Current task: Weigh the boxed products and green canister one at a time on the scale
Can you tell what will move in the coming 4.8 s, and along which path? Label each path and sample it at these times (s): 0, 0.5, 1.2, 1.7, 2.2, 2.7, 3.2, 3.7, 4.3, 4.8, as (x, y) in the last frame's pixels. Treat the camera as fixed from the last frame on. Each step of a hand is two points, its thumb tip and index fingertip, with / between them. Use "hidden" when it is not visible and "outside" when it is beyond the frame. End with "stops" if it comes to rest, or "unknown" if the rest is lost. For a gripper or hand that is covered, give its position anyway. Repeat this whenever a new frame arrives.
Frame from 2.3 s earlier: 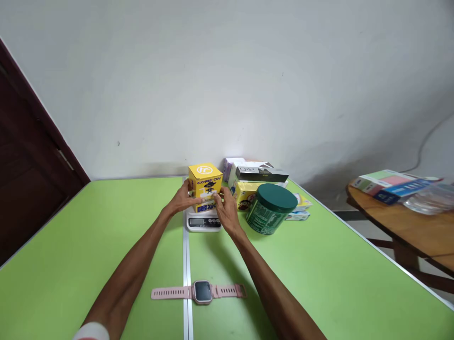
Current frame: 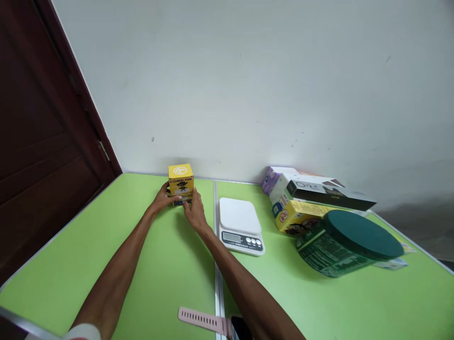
yellow cube-shaped box: (181, 184) (183, 170) stops
green canister: (345, 244) (345, 244) (345, 244) (341, 235) (258, 198) (242, 199) (238, 198) (240, 197) (174, 189) (159, 176)
left hand: (183, 197)/(176, 185) (182, 183)/(179, 179) (268, 229)/(247, 195) (355, 275)/(314, 227) (268, 223)/(247, 196) (248, 219)/(230, 196) (215, 212)/(204, 202) (250, 221)/(226, 192) (185, 204)/(169, 194) (168, 187)/(155, 179)
right hand: (183, 201)/(191, 185) (182, 188)/(191, 174) (420, 285)/(412, 266) (394, 267)/(355, 242) (291, 218)/(275, 201) (266, 215)/(255, 202) (286, 232)/(272, 227) (268, 224)/(264, 210) (183, 207)/(186, 194) (196, 182)/(199, 180)

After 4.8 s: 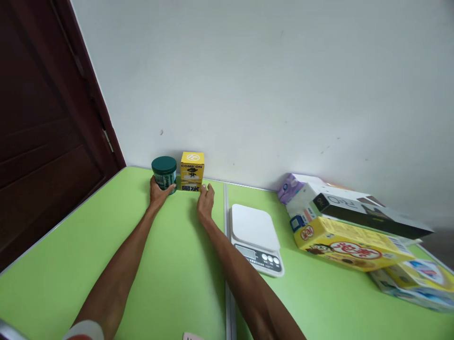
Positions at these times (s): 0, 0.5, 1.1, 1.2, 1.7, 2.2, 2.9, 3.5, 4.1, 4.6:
white and yellow soap pack: (419, 284) (419, 284) (419, 284) (419, 284) (398, 269) (424, 299) (340, 312) (322, 290) (257, 223) (257, 227)
left hand: (174, 186)/(160, 177) (177, 183)/(163, 173) (177, 194)/(161, 186) (181, 197)/(167, 187) (275, 245)/(258, 219) (343, 317)/(341, 289) outside/(316, 282) (306, 314)/(302, 275) (252, 241)/(246, 206) (220, 227)/(210, 217)
right hand: (206, 185)/(207, 182) (209, 167)/(197, 170) (396, 290)/(380, 273) outside (443, 257)/(414, 251) outside/(450, 299) outside/(360, 292) (354, 336)/(342, 288) (266, 242)/(266, 216) (305, 259)/(290, 249)

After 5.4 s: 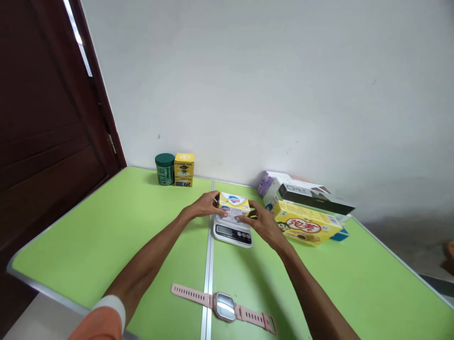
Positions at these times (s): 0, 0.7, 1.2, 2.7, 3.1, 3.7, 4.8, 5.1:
white and yellow soap pack: (233, 207) (159, 189) (156, 182) stops
yellow snack box: (305, 225) (305, 225) (305, 225) (317, 219) (240, 200) (231, 202) (183, 181) (183, 185)
left hand: (230, 217)/(224, 203) (157, 196)/(156, 184) (155, 189)/(150, 185) (331, 235)/(287, 193) (233, 209)/(219, 183) (205, 214)/(191, 194) (180, 193)/(166, 185) (176, 196)/(165, 185)
right hand: (236, 214)/(240, 203) (163, 196)/(167, 186) unknown

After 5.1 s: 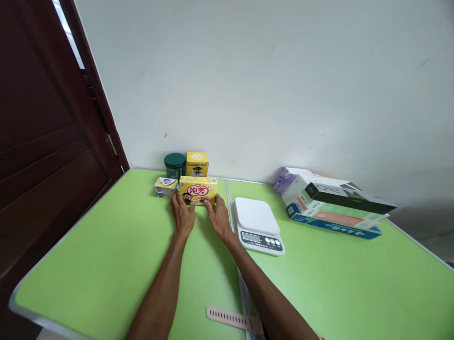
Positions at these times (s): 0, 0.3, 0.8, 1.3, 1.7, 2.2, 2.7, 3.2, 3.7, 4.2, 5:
long black and white box: (349, 197) (349, 197) (349, 197) (349, 197) (349, 197) (355, 197) (363, 202) (283, 210) (262, 216) (227, 206) (172, 202)
left hand: (191, 203)/(177, 190) (192, 203)/(178, 192) (197, 204)/(185, 189) (219, 204)/(211, 190) (324, 198)/(298, 178) (338, 186)/(320, 181) (342, 190)/(325, 185) (260, 200)/(250, 192) (236, 213)/(222, 200) (209, 213)/(199, 198) (157, 203)/(147, 197)
right hand: (206, 200)/(212, 193) (200, 206)/(213, 196) (200, 204)/(210, 191) (384, 246)/(385, 242) (429, 228)/(405, 222) (401, 218)/(367, 214) (421, 221)/(396, 208) (319, 227)/(309, 210) (306, 229)/(292, 218) (255, 218)/(247, 206) (181, 223)/(191, 205)

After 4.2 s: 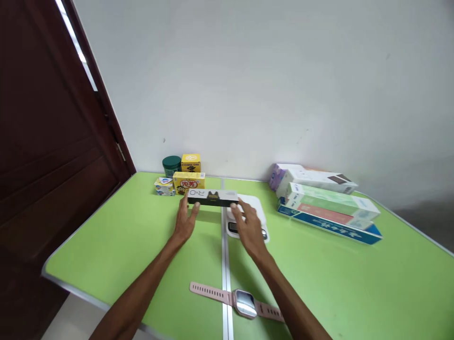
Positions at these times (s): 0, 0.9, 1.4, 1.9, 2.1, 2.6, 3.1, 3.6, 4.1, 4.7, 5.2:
long black and white box: (213, 197) (170, 198) stops
long light green and white box: (330, 200) (330, 200) (330, 200) (330, 195) (329, 193) (247, 205) (247, 205) (236, 205) (168, 193) stops
left hand: (196, 203)/(190, 192) (157, 199)/(150, 194) (215, 201)/(201, 184) unknown
right hand: (232, 205)/(232, 198) (176, 214)/(186, 200) (389, 228)/(414, 221) (382, 211)/(379, 202) (378, 210)/(374, 199) (273, 217)/(279, 205) (287, 220)/(284, 213) (261, 219)/(261, 208) (180, 199)/(185, 193) (253, 213)/(263, 196) (386, 227)/(384, 219)

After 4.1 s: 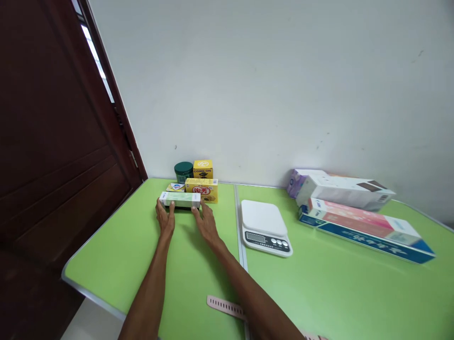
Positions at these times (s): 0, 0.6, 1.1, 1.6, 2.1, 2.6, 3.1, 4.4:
long pink and white box: (360, 221) (360, 221) (360, 221) (375, 219) (274, 208) (180, 190) stops
left hand: (172, 201)/(159, 198) (183, 203)/(158, 196) (338, 219)/(296, 191) (341, 209)/(305, 194) (252, 209)/(234, 195) (232, 212)/(217, 201) (247, 225)/(230, 206) (177, 201)/(158, 190)
right hand: (193, 206)/(198, 200) (274, 223)/(284, 205) (441, 245)/(435, 235) outside/(434, 229) (315, 231)/(312, 213) unknown

